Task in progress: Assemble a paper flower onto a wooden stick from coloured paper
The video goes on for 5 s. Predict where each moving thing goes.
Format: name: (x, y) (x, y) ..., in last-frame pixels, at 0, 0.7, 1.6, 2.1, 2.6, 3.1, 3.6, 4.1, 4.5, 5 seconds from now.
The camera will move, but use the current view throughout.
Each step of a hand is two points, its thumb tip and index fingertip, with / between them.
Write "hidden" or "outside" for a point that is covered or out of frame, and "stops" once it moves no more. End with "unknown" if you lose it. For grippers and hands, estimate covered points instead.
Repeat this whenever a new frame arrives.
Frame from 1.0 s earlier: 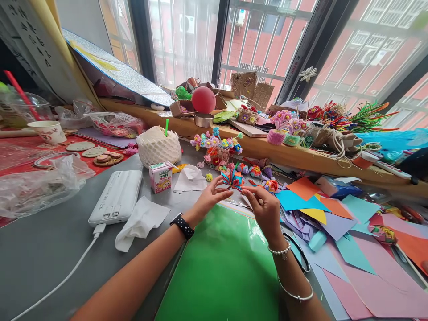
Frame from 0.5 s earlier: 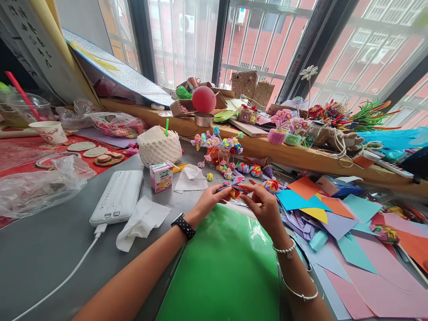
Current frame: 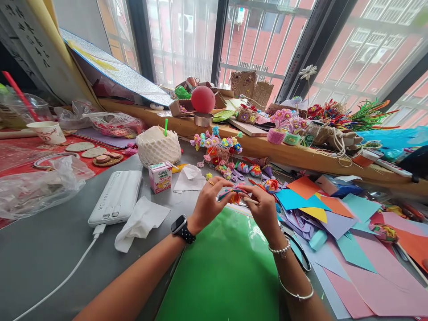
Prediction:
orange paper flower with blue leaves: (234, 194) (233, 198) (234, 219) (232, 221) (230, 220) (231, 220) (231, 218) (231, 217) (230, 205) (231, 202)
thin wooden stick: (249, 199) (243, 202) (252, 194) (241, 197) (240, 201) (236, 202) (235, 201) (238, 196) (247, 190) (250, 191)
left hand: (233, 193)/(232, 187) (232, 196)/(234, 196) (236, 201)/(234, 201) (236, 205)/(234, 204) (234, 204)/(232, 203) (234, 207)/(232, 203) (232, 205)/(227, 204) (232, 205)/(229, 203) (234, 197)/(234, 194) (237, 204)/(237, 194)
right hand: (242, 194)/(238, 188) (236, 197)/(234, 192) (234, 199)/(241, 201) (235, 202)/(239, 206) (236, 205)/(237, 205) (235, 206)/(236, 206) (236, 205)/(235, 204) (235, 204)/(233, 203) (240, 197)/(239, 199) (241, 196)/(239, 193)

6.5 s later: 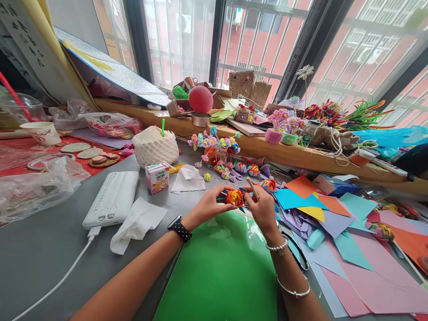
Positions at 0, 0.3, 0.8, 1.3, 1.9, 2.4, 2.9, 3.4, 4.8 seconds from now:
orange paper flower with blue leaves: (234, 197) (234, 198) (234, 199) (233, 195) (232, 194) (230, 184) (222, 186) (226, 191) (230, 195)
thin wooden stick: (253, 189) (251, 188) (252, 190) (254, 190) (255, 189) (254, 191) (248, 185) (227, 197) (226, 201)
left hand: (237, 209)/(236, 192) (240, 214)/(237, 191) (237, 209)/(237, 193) (238, 207)/(236, 191) (237, 205)/(236, 187) (228, 189)/(227, 178) (229, 194)/(224, 179) (231, 203)/(231, 186) (229, 204)/(228, 201)
right hand: (246, 193)/(241, 189) (246, 194)/(241, 191) (245, 194)/(240, 191) (245, 193)/(238, 187) (249, 194)/(238, 190) (247, 194)/(238, 187) (254, 187)/(240, 189) (239, 199)/(240, 200) (229, 202)/(230, 204)

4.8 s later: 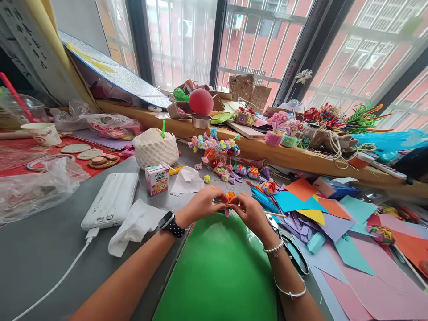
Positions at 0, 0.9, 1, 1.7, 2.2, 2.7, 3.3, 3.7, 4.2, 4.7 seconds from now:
orange paper flower with blue leaves: (229, 198) (229, 197) (230, 195) stops
thin wooden stick: (225, 204) (228, 206) (228, 206) (226, 202) (223, 195) (222, 194) (220, 196) stops
left hand: (229, 207)/(227, 205) (227, 206)/(227, 206) (227, 205)/(227, 207) (228, 202)/(229, 199) (228, 200)/(219, 173) (230, 204)/(228, 185) stops

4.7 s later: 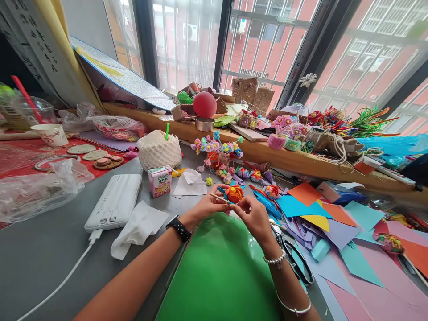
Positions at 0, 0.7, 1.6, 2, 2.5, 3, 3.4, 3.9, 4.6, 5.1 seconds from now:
thin wooden stick: (222, 199) (221, 199) (223, 197) (222, 198) (224, 199) (223, 199) (226, 196) (223, 198) (254, 191) (249, 194)
left hand: (233, 207)/(232, 189) (233, 207)/(230, 189) (233, 206)/(228, 189) (233, 205)/(229, 189) (234, 207)/(229, 190) (234, 206)/(229, 190) (233, 205)/(228, 189) (233, 204)/(228, 188) (234, 208)/(231, 191) (226, 187)/(227, 195)
right hand: (230, 205)/(240, 210) (230, 204)/(239, 210) (231, 203)/(238, 211) (230, 204)/(239, 211) (230, 204)/(241, 210) (230, 204)/(240, 211) (233, 201)/(239, 208) (231, 203)/(239, 208) (241, 199)/(248, 199) (238, 202)/(240, 198)

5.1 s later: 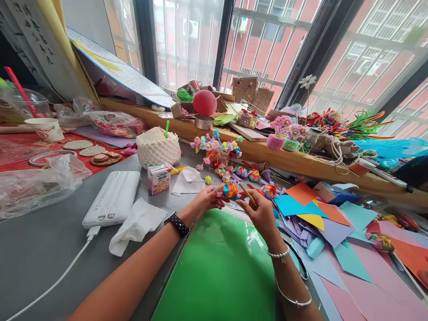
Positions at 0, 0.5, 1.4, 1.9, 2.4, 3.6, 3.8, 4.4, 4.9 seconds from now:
orange paper flower with blue leaves: (229, 191) (229, 188) (237, 196) (235, 196) (236, 207) (231, 228) stops
thin wooden stick: (247, 193) (246, 192) (244, 196) (242, 197) (246, 199) (237, 197) (235, 196) (230, 200) (233, 198)
left hand: (225, 186)/(226, 194) (221, 183)/(224, 181) (233, 204)/(237, 196) (232, 203)/(236, 200) (235, 201)/(234, 199) (234, 214)/(232, 212) (233, 216)/(230, 213) stops
right hand: (237, 201)/(238, 197) (236, 200)/(238, 197) (240, 198)/(241, 192) (237, 200)/(236, 195) (239, 201)/(236, 198) (232, 212)/(237, 213) (232, 214)/(235, 215) stops

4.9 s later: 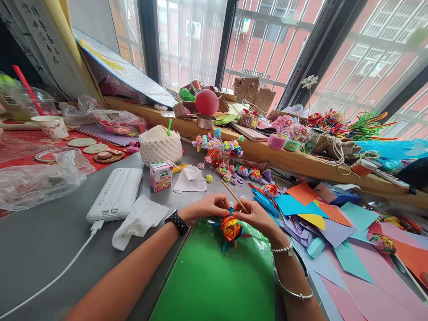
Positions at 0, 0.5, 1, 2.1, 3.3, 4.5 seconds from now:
orange paper flower with blue leaves: (231, 228) (231, 229) (229, 229) (231, 209) (228, 207) (233, 200)
thin wooden stick: (234, 196) (235, 197) (231, 197) (244, 185) (239, 190) (244, 186)
left hand: (232, 216)/(228, 212) (232, 216)/(228, 213) (231, 216)/(229, 212) (236, 205)/(235, 203) (237, 201)/(234, 203) (240, 210)/(237, 200)
right hand: (233, 215)/(234, 214) (232, 215)/(235, 214) (231, 214)/(234, 213) (239, 200)/(241, 197) (236, 200)/(234, 200) (243, 196)/(238, 193)

